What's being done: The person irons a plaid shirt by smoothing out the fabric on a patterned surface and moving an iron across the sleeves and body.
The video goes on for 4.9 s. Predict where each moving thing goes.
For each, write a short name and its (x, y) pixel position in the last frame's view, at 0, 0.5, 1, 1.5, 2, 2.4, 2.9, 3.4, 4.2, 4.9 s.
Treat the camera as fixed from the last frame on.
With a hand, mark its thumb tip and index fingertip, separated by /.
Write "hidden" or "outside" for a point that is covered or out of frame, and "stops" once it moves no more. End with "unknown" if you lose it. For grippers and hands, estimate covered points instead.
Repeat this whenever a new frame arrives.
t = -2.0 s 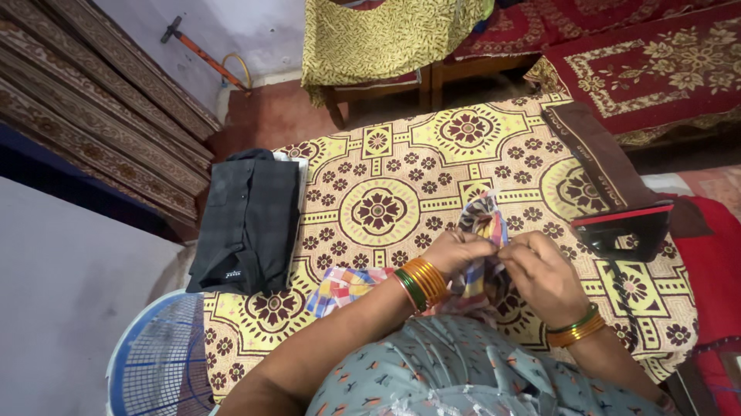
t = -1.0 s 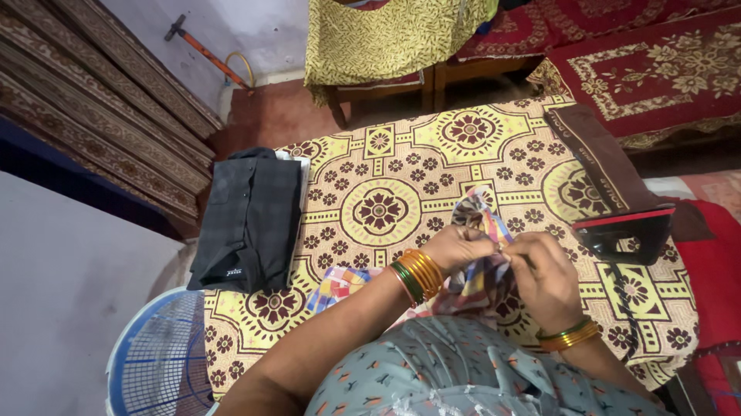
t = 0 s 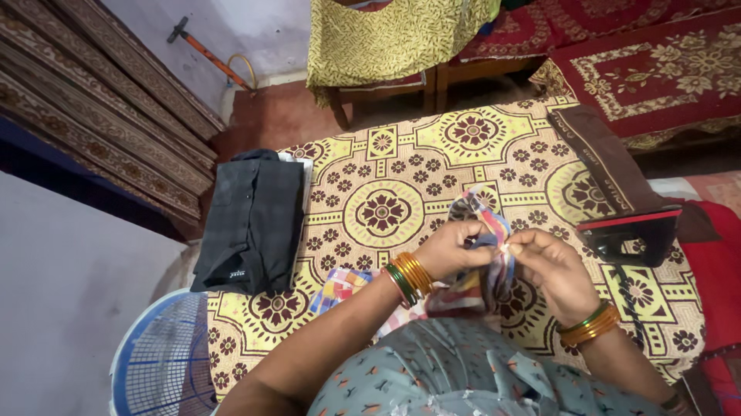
multicolored plaid shirt: (465, 284) (463, 290) (469, 289) (468, 290) (458, 286) (438, 251) (478, 91) (471, 216) (474, 220) (460, 225)
left hand: (493, 256)/(501, 245) (493, 263)/(490, 251) (497, 259)/(498, 251) (496, 261)/(503, 253) (490, 252)/(497, 239) (466, 203)/(466, 196) (362, 57)/(374, 33) (400, 286)/(386, 259) (360, 229)/(364, 232) (308, 206)/(318, 208)
right hand: (520, 250)/(512, 244) (516, 252)/(514, 249) (517, 252)/(513, 245) (519, 246)/(508, 246) (507, 250)/(501, 236) (487, 240)/(480, 222) (611, 80)/(608, 80) (499, 289)/(497, 282) (488, 263)/(481, 263) (503, 286)/(502, 275)

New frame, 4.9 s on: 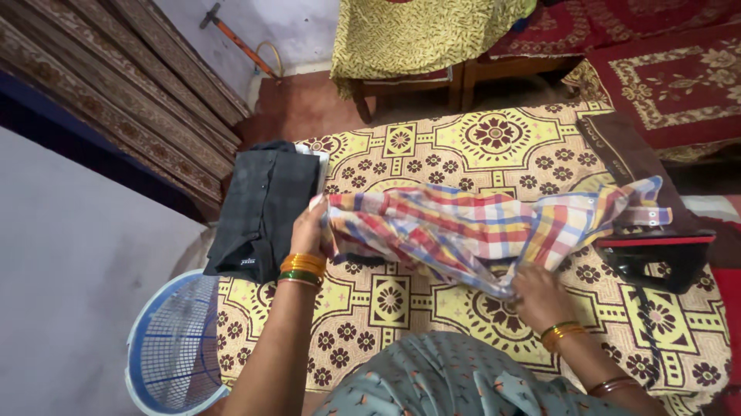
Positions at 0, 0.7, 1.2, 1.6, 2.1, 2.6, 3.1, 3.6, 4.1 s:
multicolored plaid shirt: (475, 231) (471, 227) (500, 209) (538, 152) (512, 198) (469, 230) (483, 87) (468, 55) (512, 43)
left hand: (322, 200)/(331, 203) (402, 174)/(400, 170) (413, 221)/(424, 195) (456, 189)/(461, 189) (416, 161)/(410, 147) (361, 192)/(364, 188) outside outside outside
right hand: (514, 295)/(514, 284) (508, 213)/(496, 174) (522, 173)/(503, 166) (617, 51)/(602, 31) (603, 141)/(601, 124) (552, 202)/(554, 186) (554, 38)/(547, 15) outside outside

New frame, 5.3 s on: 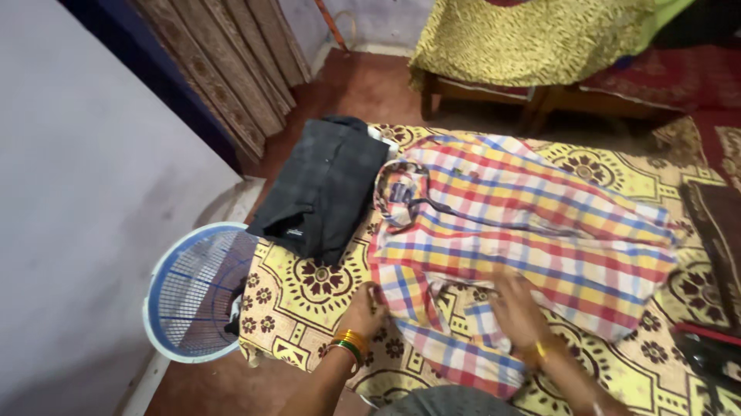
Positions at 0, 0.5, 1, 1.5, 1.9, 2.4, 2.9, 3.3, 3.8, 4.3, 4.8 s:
multicolored plaid shirt: (515, 231) (519, 231) (516, 216) (520, 224) (525, 238) (509, 242) (522, 246) (520, 242) (517, 247) stops
left hand: (381, 306)/(370, 286) (403, 317)/(412, 308) (392, 297)/(380, 281) (397, 299)/(391, 287) (379, 324)/(389, 299) (362, 306)/(356, 297) (382, 262)/(371, 259) (383, 253)/(373, 252) (409, 297)/(398, 290) (417, 288)/(420, 280) (385, 311)/(384, 302)
right hand: (493, 298)/(492, 274) (506, 370)/(493, 350) (576, 279)/(589, 263) (609, 317)/(614, 301) (645, 374)/(647, 363) (551, 343)/(552, 317) (550, 357)/(552, 317) (549, 354)/(552, 313) (546, 351)/(549, 313) (524, 302)/(544, 270) (594, 317)/(593, 311)

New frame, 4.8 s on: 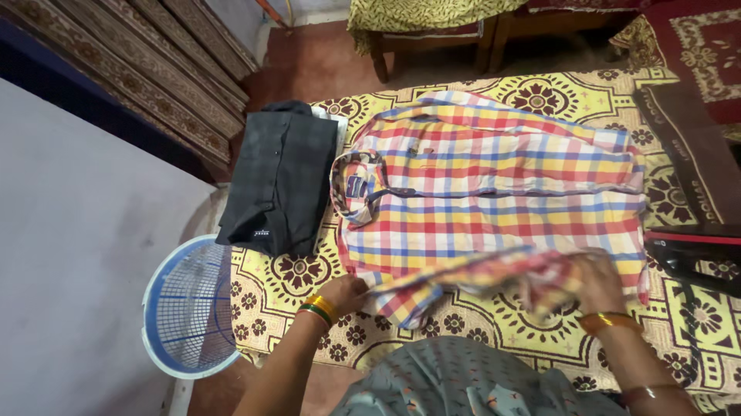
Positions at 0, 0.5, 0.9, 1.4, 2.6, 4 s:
multicolored plaid shirt: (492, 202) (488, 208) (488, 205) (494, 213) (353, 163) (361, 179)
left hand: (368, 295)/(367, 286) (376, 287)/(372, 281) (385, 257)/(379, 247) (364, 261)/(370, 248) (352, 226)/(347, 219) (383, 251)/(384, 245)
right hand: (574, 256)/(573, 250) (567, 303)/(569, 293) (597, 288)/(615, 274) (601, 283)/(611, 273) (733, 87)/(730, 91) (551, 238)/(540, 222)

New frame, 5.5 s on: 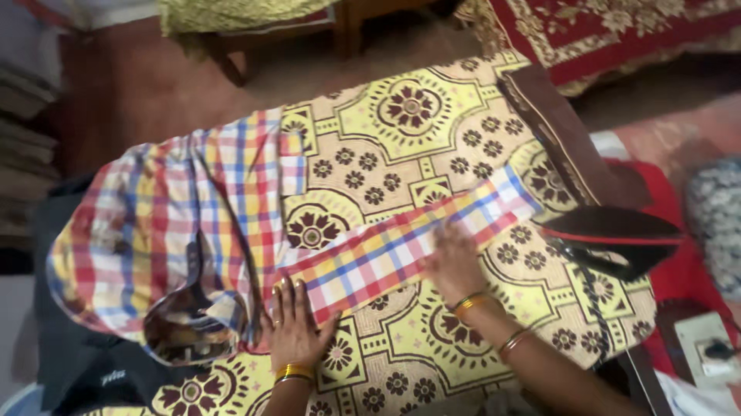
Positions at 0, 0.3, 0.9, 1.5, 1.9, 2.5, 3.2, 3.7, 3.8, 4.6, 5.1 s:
left hand: (338, 312)/(297, 281) (337, 315)/(300, 281) (332, 306)/(302, 274) (306, 260)/(306, 245) (278, 234)/(271, 230) (374, 272)/(361, 238) (387, 287)/(360, 244) (383, 288)/(357, 245) (384, 289)/(361, 244) (398, 319)/(390, 276) (346, 296)/(323, 265)
right hand: (421, 252)/(435, 223) (437, 274)/(448, 239) (461, 284)/(471, 253) (469, 283)/(475, 252) (473, 284)/(478, 251) (468, 285)/(474, 252) (463, 202)/(485, 178) (443, 241)/(458, 209) (445, 273)/(455, 241) (471, 307)/(475, 275) (469, 297)/(476, 262)

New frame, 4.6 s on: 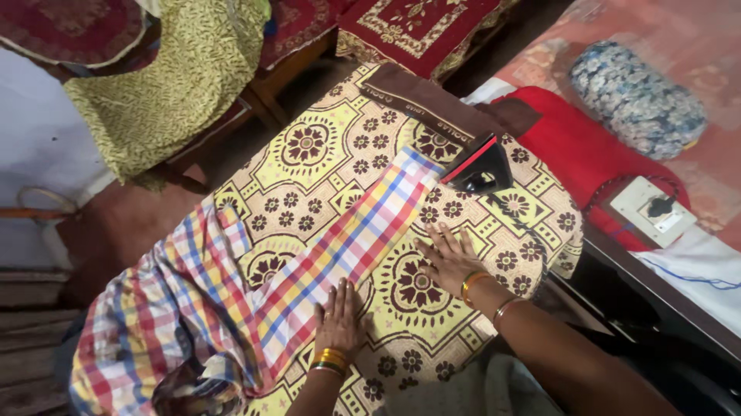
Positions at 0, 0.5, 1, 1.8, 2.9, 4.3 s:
black and red iron: (479, 166) (479, 166) (479, 166) (479, 166) (246, 365) (257, 325)
left hand: (372, 309)/(349, 276) (325, 311)/(295, 296) (301, 345)/(268, 337) (300, 352)/(266, 339) (268, 397)/(247, 386) (272, 401)/(248, 391)
right hand: (422, 268)/(417, 239) (422, 260)/(417, 228) (346, 306)/(334, 286) (468, 248)/(474, 225) (287, 329)/(283, 302) (280, 295)/(294, 268)

